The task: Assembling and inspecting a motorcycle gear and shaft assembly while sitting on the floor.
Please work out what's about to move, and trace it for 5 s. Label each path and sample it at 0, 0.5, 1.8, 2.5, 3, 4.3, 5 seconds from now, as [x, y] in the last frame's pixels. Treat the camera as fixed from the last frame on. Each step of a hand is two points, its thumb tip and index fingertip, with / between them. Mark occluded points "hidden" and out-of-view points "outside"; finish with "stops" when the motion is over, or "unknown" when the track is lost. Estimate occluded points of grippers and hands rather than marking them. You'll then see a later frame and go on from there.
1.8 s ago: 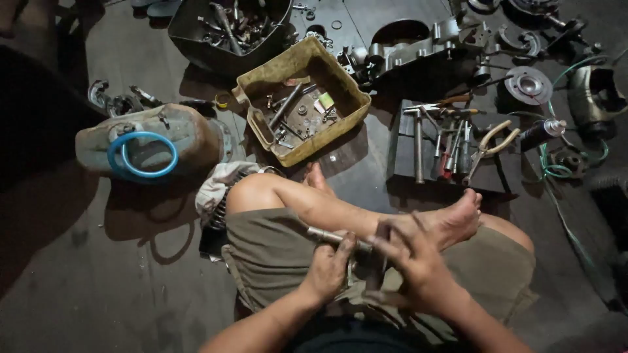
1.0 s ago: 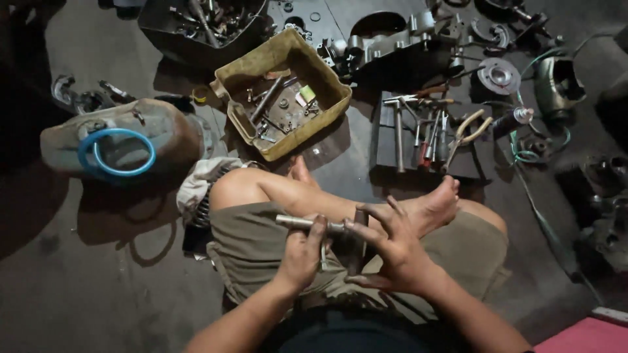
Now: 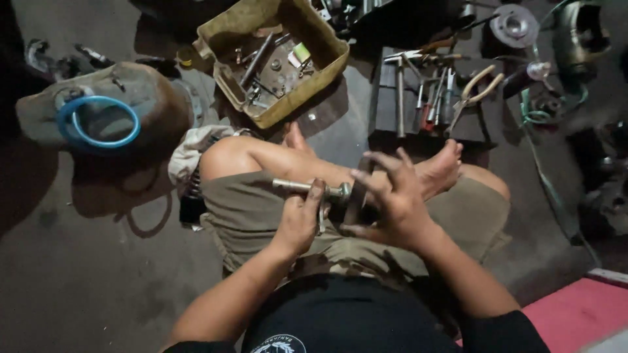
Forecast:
grey metal tube: [358, 190] [359, 204] [367, 193] [364, 202] [363, 197] [361, 205] [370, 204]
left hand: [319, 179]/[328, 213] [327, 192]/[334, 216] [327, 191]/[340, 204] [326, 186]/[335, 215] [324, 191]/[338, 199] [323, 191]/[336, 207] [322, 194]/[334, 210]
right hand: [346, 227]/[352, 171] [358, 242]/[354, 191] [356, 225]/[365, 170] [353, 228]/[356, 180] [353, 228]/[359, 176] [357, 233]/[347, 188] [360, 244]/[359, 193]

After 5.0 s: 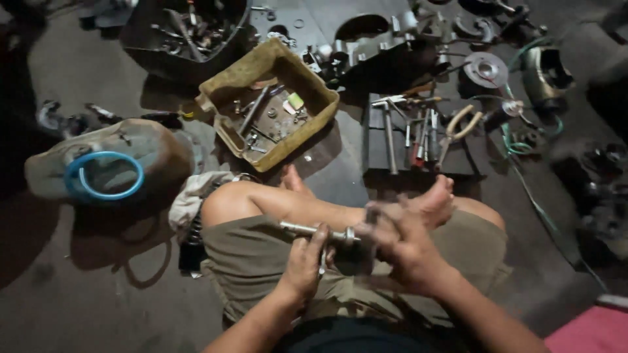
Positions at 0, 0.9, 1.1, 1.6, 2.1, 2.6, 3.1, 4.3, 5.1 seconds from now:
steel shaft with toothed sector gear: [322, 233] [323, 245] [322, 243] [327, 253] [377, 267] [360, 268] [351, 250] [352, 258] [351, 262]
grey metal tube: [368, 238] [369, 245] [377, 241] [380, 232] [419, 204] [393, 283] [416, 264] [385, 231] [386, 230]
left hand: [321, 229]/[333, 245] [341, 247]/[338, 249] [341, 244]/[338, 246] [351, 257]/[344, 258] [398, 274]/[370, 236] [363, 314]/[379, 306] [368, 267]/[366, 248] [367, 266]/[372, 231] [372, 255]/[374, 229]
right hand: [360, 279]/[357, 228] [363, 282]/[360, 223] [364, 281]/[373, 212] [369, 269]/[377, 207] [458, 230]/[421, 177] [415, 346]/[389, 248] [417, 322]/[419, 234] [373, 274]/[374, 214] [378, 281]/[382, 206]

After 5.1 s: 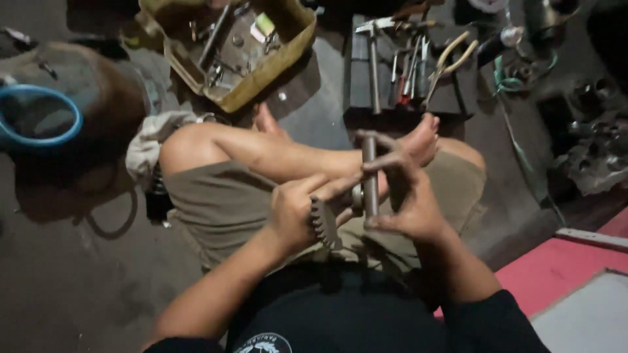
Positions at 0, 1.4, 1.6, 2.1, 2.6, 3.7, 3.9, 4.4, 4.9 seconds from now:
steel shaft with toothed sector gear: [332, 214] [331, 202] [330, 201] [333, 208] [318, 188] [331, 194] [326, 190] [326, 194] [326, 213]
grey metal tube: [370, 179] [368, 173] [369, 167] [367, 177] [394, 166] [377, 177] [376, 165] [374, 195] [363, 194]
left hand: [354, 206]/[358, 179] [352, 187]/[347, 159] [357, 187]/[351, 157] [355, 194]/[350, 164] [333, 187]/[336, 187] [342, 209]/[353, 198] [329, 170]/[344, 176] [346, 172]/[353, 206] [350, 219]/[346, 200]
right hand: [359, 233]/[366, 153] [352, 211]/[372, 151] [359, 199]/[377, 152] [359, 215]/[378, 157] [388, 210]/[391, 145] [363, 225]/[378, 160] [368, 205]/[384, 147] [363, 252]/[371, 168] [350, 245]/[355, 179]

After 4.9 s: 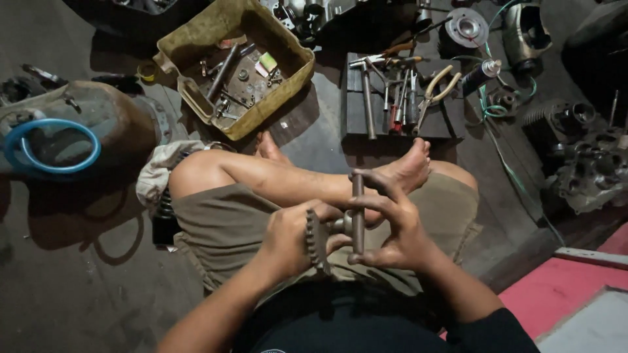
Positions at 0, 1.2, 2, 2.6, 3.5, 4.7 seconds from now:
steel shaft with toothed sector gear: [324, 233] [322, 234] [326, 243] [327, 237] [335, 227] [324, 223]
grey metal tube: [358, 215] [358, 202] [361, 209] [356, 203] [374, 206] [391, 189]
left hand: [347, 239]/[342, 220] [350, 233]/[337, 214] [350, 237]/[341, 212] [344, 225]/[339, 201] [352, 212]/[351, 179] [308, 203]/[331, 212]
right hand: [347, 263]/[350, 200] [357, 240]/[352, 201] [353, 251]/[347, 208] [344, 234]/[345, 204] [361, 256]/[377, 185] [378, 229]/[397, 172]

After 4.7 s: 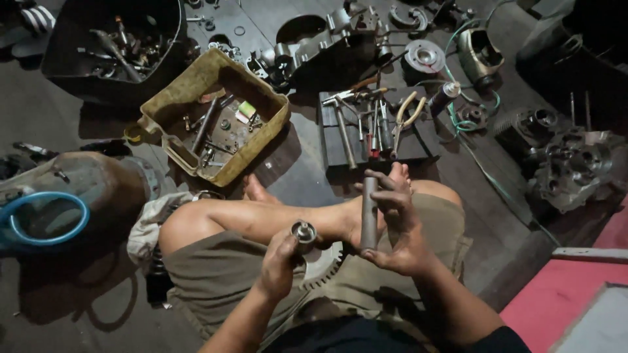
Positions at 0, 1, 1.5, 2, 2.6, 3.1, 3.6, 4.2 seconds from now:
steel shaft with toothed sector gear: [312, 253] [332, 261] [326, 258] [331, 261] [274, 266] [133, 299] [270, 274] [274, 279]
grey metal tube: [369, 214] [352, 225] [367, 218] [359, 230] [354, 235] [352, 233] [348, 248] [343, 253]
left hand: [293, 235]/[318, 242] [331, 237]/[345, 244] [314, 231]/[339, 247] [322, 236]/[345, 237] [244, 250]/[287, 257] [68, 314]/[140, 282] [243, 262]/[279, 258] [242, 261]/[286, 264]
right hand: [362, 254]/[372, 198] [349, 273]/[348, 209] [363, 265]/[366, 200] [356, 275]/[359, 214] [358, 281]/[364, 214] [358, 271]/[353, 212] [352, 291]/[346, 229] [351, 297]/[337, 236]

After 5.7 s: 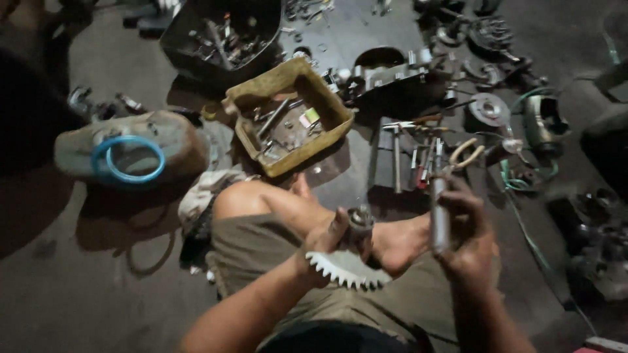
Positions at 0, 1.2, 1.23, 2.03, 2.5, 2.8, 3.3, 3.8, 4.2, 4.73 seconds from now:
steel shaft with toothed sector gear: [353, 247] [390, 268] [389, 267] [380, 283] [377, 284] [372, 286] [373, 290] [366, 288] [370, 294] [364, 297]
grey metal tube: [441, 215] [422, 248] [420, 245] [402, 254] [402, 260] [393, 264] [398, 257] [387, 264] stops
left hand: [331, 198]/[360, 244] [398, 251]/[400, 263] [398, 255]/[396, 265] [389, 274]/[401, 270] [390, 278]/[404, 271] [384, 281]/[399, 272] [383, 287]/[377, 283] [377, 281]/[390, 274] [380, 292]/[388, 281] [374, 296]/[377, 286]
right hand: [426, 260]/[439, 195] [413, 286]/[424, 219] [409, 287]/[421, 222] [390, 297]/[394, 236] [395, 310]/[391, 245] [378, 309]/[386, 247] [383, 299]/[392, 244] [381, 307]/[378, 247] [386, 323]/[381, 259] [383, 311]/[379, 252]

